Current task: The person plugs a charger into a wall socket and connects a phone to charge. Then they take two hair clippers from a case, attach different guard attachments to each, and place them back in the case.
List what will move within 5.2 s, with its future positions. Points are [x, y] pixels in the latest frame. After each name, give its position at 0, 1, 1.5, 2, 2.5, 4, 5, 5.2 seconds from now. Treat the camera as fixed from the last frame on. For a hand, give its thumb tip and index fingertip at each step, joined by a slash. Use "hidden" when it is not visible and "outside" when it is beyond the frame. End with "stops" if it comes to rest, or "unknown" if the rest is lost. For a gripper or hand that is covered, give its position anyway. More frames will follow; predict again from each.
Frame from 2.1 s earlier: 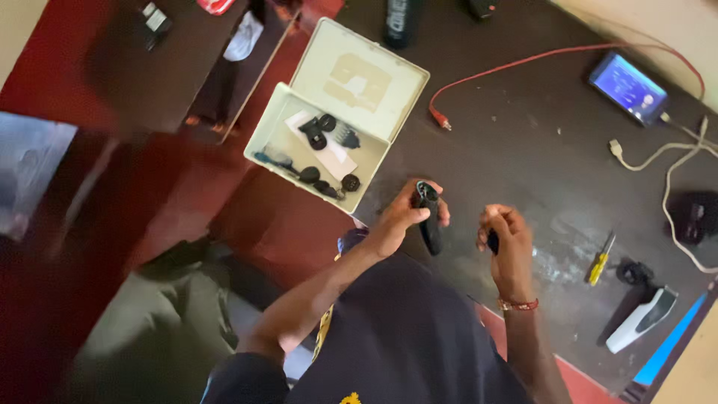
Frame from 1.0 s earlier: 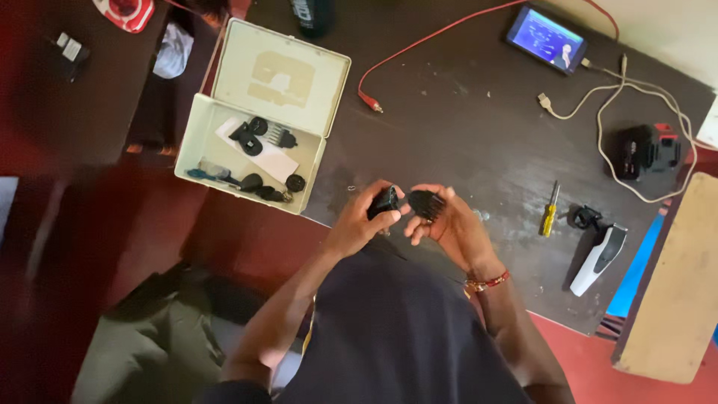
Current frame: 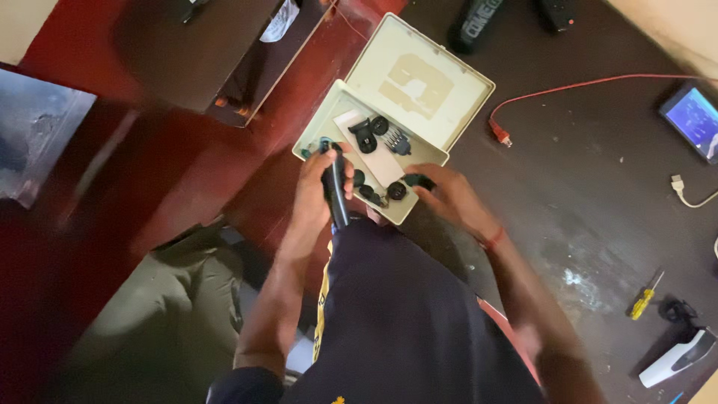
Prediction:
black trimmer with blue stripe: [335, 186] [307, 162] [323, 164] [343, 186] [425, 225] [596, 334] [614, 352] [612, 352]
black comb guard: [417, 181] [386, 168] stops
small black trimmer blade head: [396, 191] [396, 191] [402, 187] [409, 183] [462, 226] [625, 341] [635, 354] [632, 357]
left hand: [330, 153]/[347, 150] [305, 132]/[321, 133] [327, 134]/[340, 135] [342, 152]/[370, 161] [436, 219]/[457, 207] [616, 354]/[609, 326] [643, 374]/[627, 343] [640, 380]/[622, 345]
right hand: [417, 190]/[410, 167] [406, 152]/[405, 148] [388, 189]/[384, 176] [398, 195]/[399, 173] [454, 240]/[469, 208] [627, 363]/[645, 335] [640, 377]/[652, 355] [636, 380]/[647, 354]

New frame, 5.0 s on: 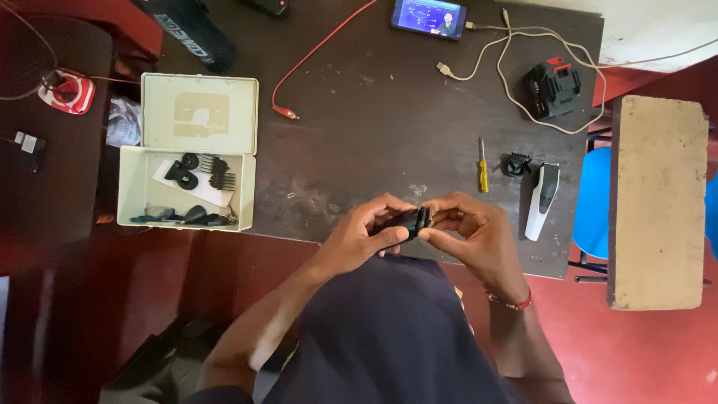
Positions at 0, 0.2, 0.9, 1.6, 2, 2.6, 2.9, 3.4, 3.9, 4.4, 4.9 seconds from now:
black trimmer with blue stripe: [393, 227] [391, 228] [389, 229] [387, 227] [384, 227] [372, 224] [374, 227] [377, 231] [379, 235] [366, 220] [347, 216]
small black trimmer blade head: [422, 219] [421, 222] [422, 222] [417, 218] [413, 219] [415, 213] [411, 218] [408, 227] [411, 230] [383, 207] [333, 190]
left hand: [407, 232]/[413, 214] [407, 238]/[409, 217] [410, 242]/[405, 214] [408, 242]/[402, 207] [404, 240]/[397, 209] [388, 233]/[390, 206] [382, 235]/[392, 209] [392, 248]/[397, 215] [402, 255]/[401, 214] [372, 219]/[385, 190] [329, 198]/[324, 179]
right hand: [424, 236]/[425, 212] [422, 239]/[420, 214] [417, 241]/[416, 212] [416, 238]/[412, 208] [413, 237]/[408, 206] [415, 232]/[416, 197] [410, 239]/[414, 199] [409, 247]/[410, 211] [410, 251]/[409, 217] [410, 224]/[408, 180] [341, 225]/[346, 204]

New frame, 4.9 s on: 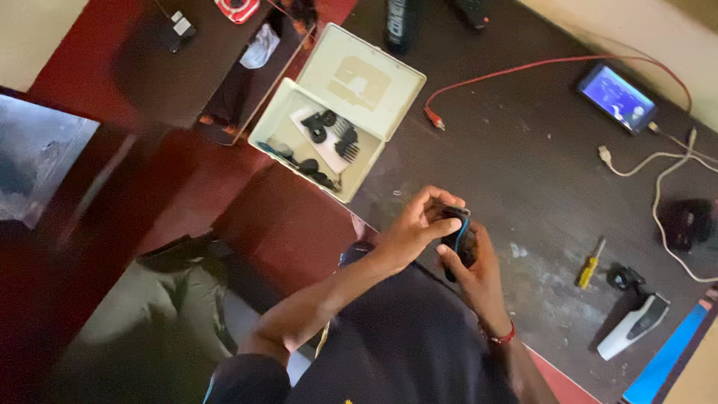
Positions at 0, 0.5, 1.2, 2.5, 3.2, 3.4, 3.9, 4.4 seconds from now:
black trimmer with blue stripe: [457, 241] [415, 199] [406, 215] [496, 312] [493, 295] [492, 288] stops
black comb guard: [347, 149] [340, 142] [366, 142] [507, 220] [532, 244] stops
small black trimmer blade head: [458, 212] [413, 158] [400, 177] [495, 260] [497, 249] [498, 244] [494, 237] [492, 239]
left hand: [455, 220]/[453, 198] [337, 148]/[338, 131] [360, 152]/[380, 137] [482, 212]/[511, 201] [507, 245]/[520, 221] [507, 239]/[519, 225] [504, 231]/[518, 219] [500, 237]/[519, 225]
right hand: [444, 247]/[453, 228] [404, 197]/[408, 198] [420, 210]/[385, 207] [501, 313]/[473, 284] [501, 299]/[478, 273] [486, 293]/[478, 280] [481, 291]/[481, 288] [487, 295]/[476, 280]

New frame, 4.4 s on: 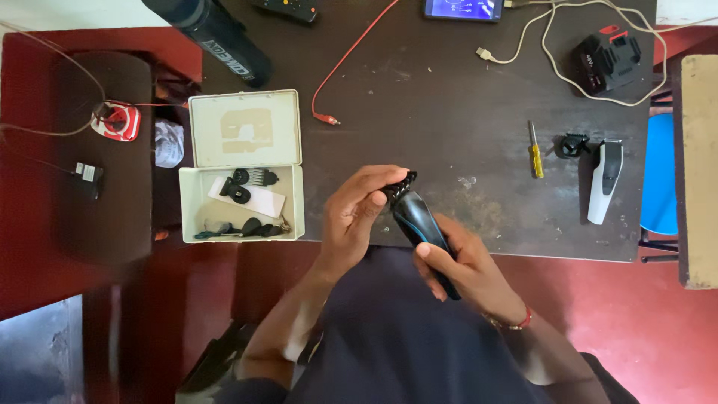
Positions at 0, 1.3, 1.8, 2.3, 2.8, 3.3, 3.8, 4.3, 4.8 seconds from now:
black trimmer with blue stripe: [424, 238] [425, 229] [484, 230] [519, 226] [489, 222] [443, 221] [421, 223] [456, 211] [518, 205]
black comb guard: [401, 184] [408, 172] [468, 184] [502, 180] [469, 183] [420, 174] [407, 170] [425, 196] [439, 216]
small black trimmer blade head: [402, 195] hidden hidden hidden hidden hidden hidden [450, 180] [520, 173]
left hand: [383, 196]/[402, 174] [409, 202]/[415, 166] [458, 214]/[458, 181] [490, 213]/[484, 169] [463, 197]/[470, 171] [416, 206]/[420, 159] [395, 184]/[408, 156] [422, 167]/[429, 159] [441, 227]/[444, 201]
right hand: [421, 247]/[412, 238] [433, 242]/[412, 208] [505, 223]/[461, 233] [539, 214]/[502, 237] [502, 225]/[482, 228] [457, 207]/[432, 228] [433, 211]/[406, 225] [443, 219]/[449, 224] [508, 205]/[508, 210]

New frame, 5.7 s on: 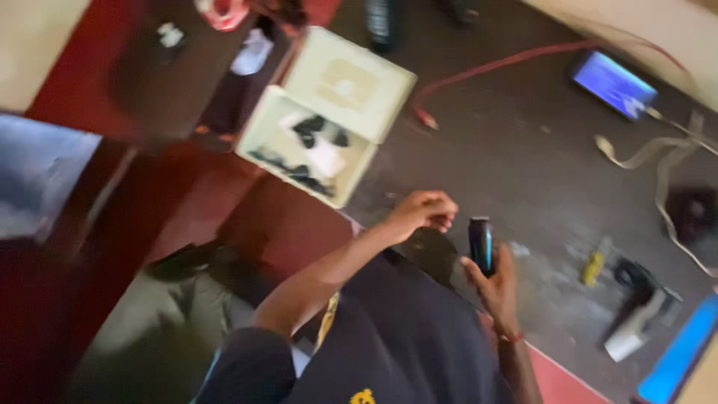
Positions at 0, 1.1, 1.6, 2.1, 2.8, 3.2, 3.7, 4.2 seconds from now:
black trimmer with blue stripe: [482, 250] [340, 184] [345, 192] [353, 190] [387, 208] [442, 243] [517, 300] [530, 305]
small black trimmer blade head: [480, 222] [330, 152] [325, 159] [334, 172] stops
black foil shaver head: [305, 134] [305, 134] [305, 134] [297, 131] [300, 138] [387, 162] [506, 232] [544, 260]
left hand: [454, 205]/[458, 212] [329, 150]/[334, 155] [337, 158]/[338, 158] [301, 141]/[293, 118] [296, 139]/[296, 122] [397, 144]/[406, 151] [513, 197]/[535, 211] [557, 244]/[581, 249]
right hand: [462, 257]/[479, 248] [328, 199]/[344, 181] [329, 200]/[349, 187] [337, 196]/[360, 183] [370, 216]/[393, 198] [423, 252]/[440, 231] [504, 314]/[522, 285] [518, 325]/[540, 286]

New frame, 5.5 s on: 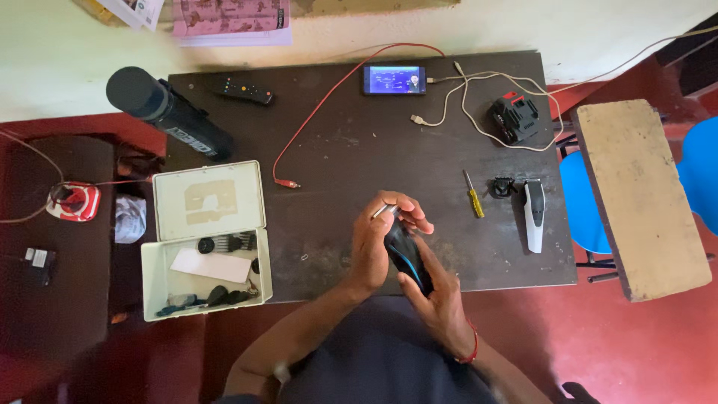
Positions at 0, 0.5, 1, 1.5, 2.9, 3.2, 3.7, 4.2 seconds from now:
black trimmer with blue stripe: [408, 258] [371, 249] [278, 282] [226, 268] [248, 285] stops
black foil shaver head: [387, 217] [347, 208] [244, 264] [198, 264] [212, 275] stops
white and black hair clipper: [534, 215] [534, 215] [534, 215] [534, 215] [534, 215] [557, 207] [549, 210] [497, 237]
left hand: [388, 212]/[410, 208] [343, 230]/[364, 218] [247, 267]/[254, 253] [163, 279]/[169, 273] [409, 271]/[412, 274] [465, 257]/[466, 260] [489, 245]/[491, 248] [446, 242]/[446, 245]
right hand: [401, 275]/[415, 236] [378, 279]/[382, 235] [296, 296]/[291, 277] [248, 281]/[249, 268] [536, 249]/[562, 245] [550, 225]/[573, 225] [548, 223]/[556, 212] [511, 251]/[493, 226]

